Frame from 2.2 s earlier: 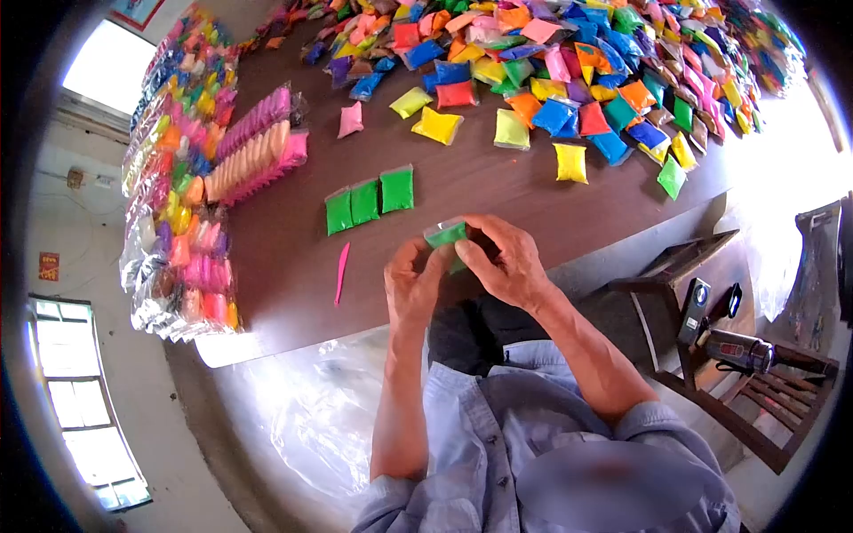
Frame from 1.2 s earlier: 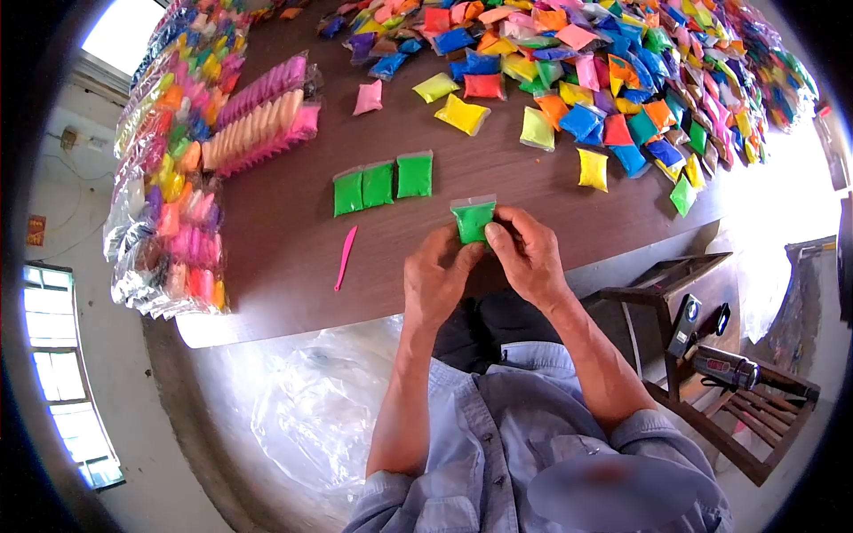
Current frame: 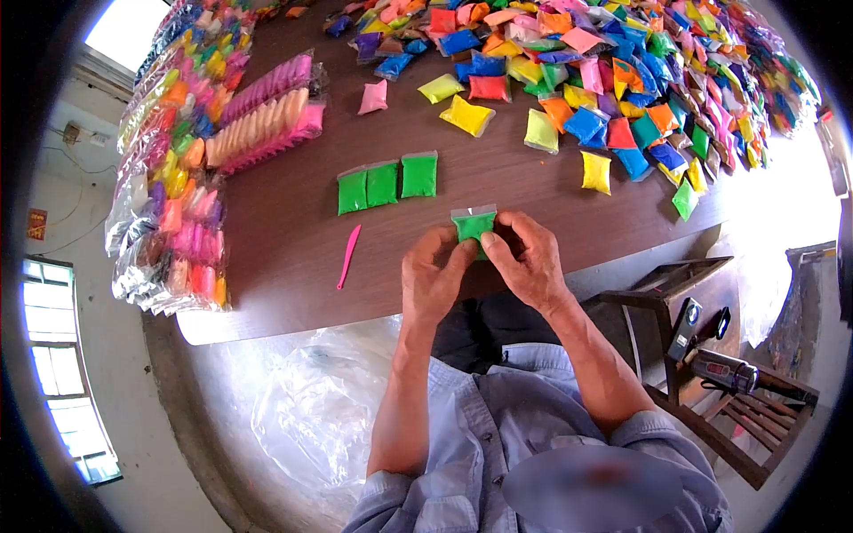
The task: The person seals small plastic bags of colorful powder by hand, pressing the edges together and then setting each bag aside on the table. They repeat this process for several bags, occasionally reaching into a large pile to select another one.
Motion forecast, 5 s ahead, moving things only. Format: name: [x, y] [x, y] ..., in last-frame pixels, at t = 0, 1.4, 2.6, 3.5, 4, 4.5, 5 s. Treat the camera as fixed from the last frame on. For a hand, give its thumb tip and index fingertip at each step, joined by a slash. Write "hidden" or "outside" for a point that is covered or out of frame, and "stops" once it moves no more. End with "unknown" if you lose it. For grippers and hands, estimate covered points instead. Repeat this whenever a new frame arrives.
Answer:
left hand: [469, 245]/[465, 233] [472, 245]/[462, 238] [475, 246]/[469, 240] [482, 250]/[474, 239] [476, 250]/[468, 250] stops

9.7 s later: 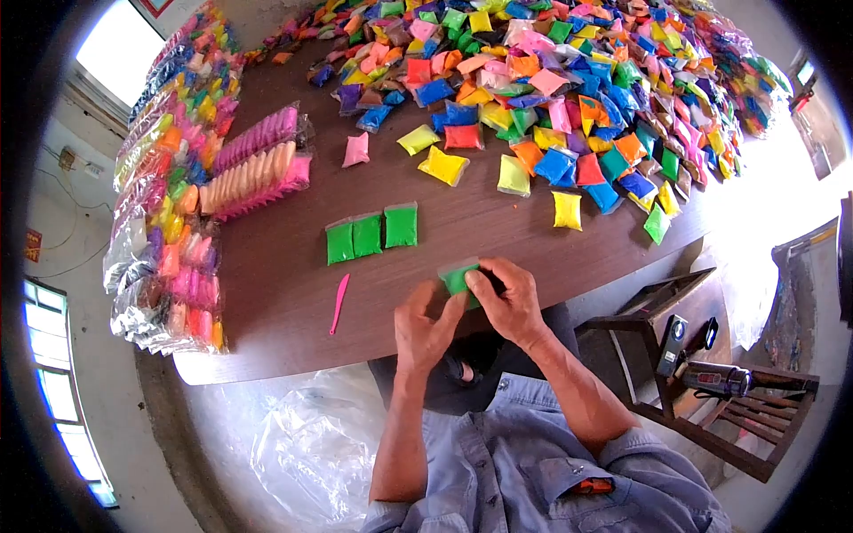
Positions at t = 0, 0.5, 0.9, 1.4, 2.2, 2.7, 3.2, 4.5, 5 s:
green powder bag: [461, 281] [458, 275] [456, 272] [458, 270] [459, 274] [456, 282] [455, 283] [454, 293] [485, 283]
left hand: [458, 295]/[451, 291] [459, 294]/[451, 283] [454, 293]/[446, 282] [456, 292]/[447, 278] [452, 292]/[444, 280] [451, 291]/[443, 281] [450, 291]/[441, 282] [356, 307]/[343, 296] [331, 307]/[329, 306]
right hand: [471, 278]/[474, 269] [469, 278]/[473, 262] [469, 280]/[472, 264] [470, 281]/[473, 260] [474, 285]/[476, 264] [471, 286]/[471, 267] [469, 289]/[471, 271] [466, 286]/[469, 274] [493, 307]/[501, 271]

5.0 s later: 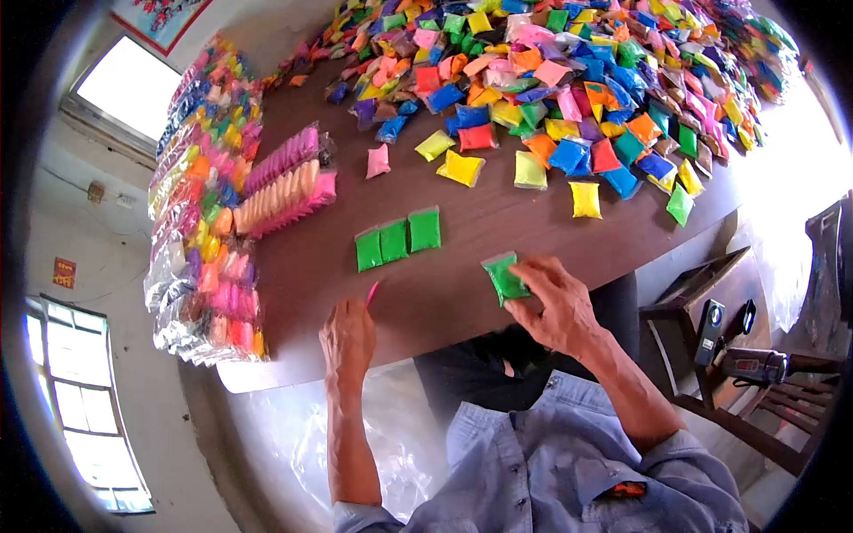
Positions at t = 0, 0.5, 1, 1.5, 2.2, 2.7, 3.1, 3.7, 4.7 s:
pink plastic knife tool: [371, 294] [500, 284] [496, 265] [503, 253] [494, 275] [479, 274] [495, 282] [499, 268] [501, 263]
left hand: [362, 311]/[361, 311] [482, 303]/[481, 295] [473, 281]/[468, 281] [482, 264]/[475, 264] [473, 283]/[466, 286] [465, 285]/[458, 288] [478, 297]/[471, 298] [481, 280]/[477, 281] [481, 275]/[474, 277]
right hand: [515, 302]/[520, 265] [519, 310]/[511, 294] [518, 308]/[510, 293] [518, 307]/[509, 291] [517, 308]/[509, 293] [519, 307]/[512, 293] [524, 300]/[523, 283] stops

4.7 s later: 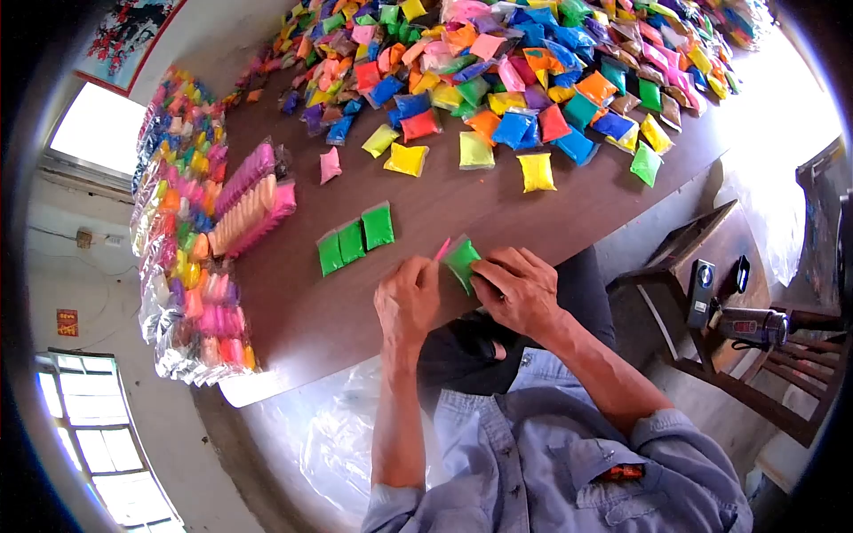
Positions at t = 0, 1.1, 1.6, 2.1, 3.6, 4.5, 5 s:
green powder bag: [462, 263] [462, 263] [458, 265] [458, 268] [323, 255] stops
pink plastic knife tool: [440, 253] [453, 276] [458, 289] [299, 308] stops
green powder bag: [473, 92] [473, 92] [473, 92] [473, 92] [473, 92] [473, 92] [491, 85]
left hand: [432, 265]/[426, 268] [444, 290]/[442, 291] [447, 305]/[442, 308] [299, 319]/[299, 320] stops
right hand: [481, 282]/[478, 266] [473, 278]/[473, 255] [472, 275]/[473, 258] [465, 293]/[464, 264] [325, 272]/[319, 251] [461, 108]/[477, 85] [494, 93]/[508, 93]

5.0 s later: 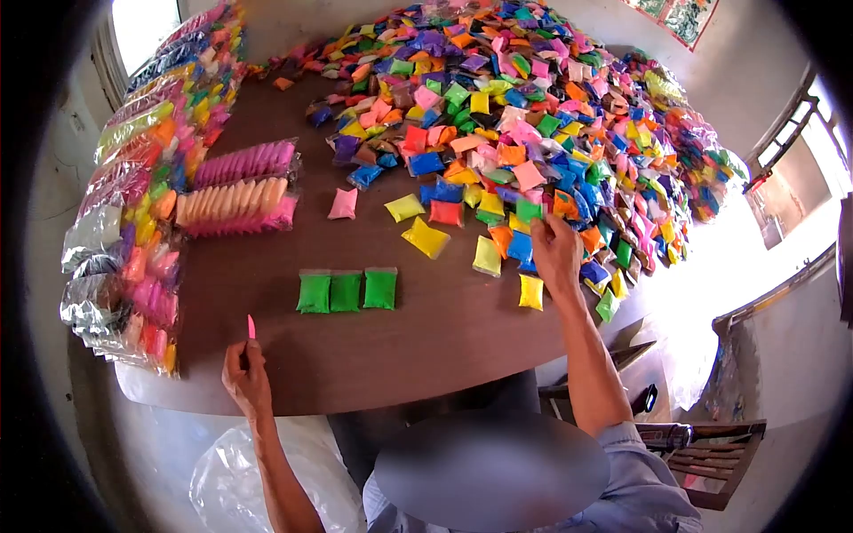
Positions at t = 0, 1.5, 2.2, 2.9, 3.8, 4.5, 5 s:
pink plastic knife tool: [251, 332] [268, 355] stops
green powder bag: [528, 211] [443, 348] [443, 352] [438, 355] [438, 346] [434, 338] [443, 343]
left hand: [251, 343]/[253, 351] [448, 361]/[436, 353] [436, 354]/[427, 354] [431, 345]/[428, 345] [443, 348]/[436, 349] [436, 354]/[426, 361] [443, 359]/[436, 353]
right hand: [535, 222]/[542, 224] [469, 352]/[469, 335] [465, 359]/[465, 342] [458, 356]/[460, 344] [467, 347]/[466, 345] [460, 342]/[459, 344] [464, 340]/[463, 340]

